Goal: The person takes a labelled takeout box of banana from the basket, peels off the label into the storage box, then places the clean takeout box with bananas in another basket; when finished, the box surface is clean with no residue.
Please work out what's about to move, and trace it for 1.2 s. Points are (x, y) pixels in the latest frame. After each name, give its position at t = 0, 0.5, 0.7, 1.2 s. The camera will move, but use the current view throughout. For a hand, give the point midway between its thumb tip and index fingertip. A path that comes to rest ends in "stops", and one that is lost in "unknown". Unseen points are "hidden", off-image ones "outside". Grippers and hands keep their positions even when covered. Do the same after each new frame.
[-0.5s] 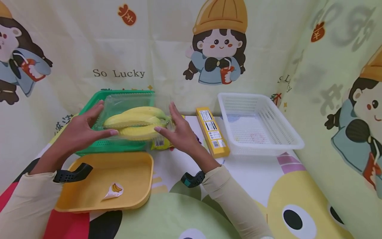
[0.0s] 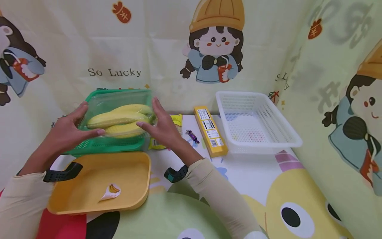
clear takeout box of bananas: (118, 116) (108, 117) (103, 118) (104, 127)
left hand: (92, 116) (79, 115) (75, 116) (77, 121)
right hand: (144, 110) (133, 111) (128, 112) (127, 120)

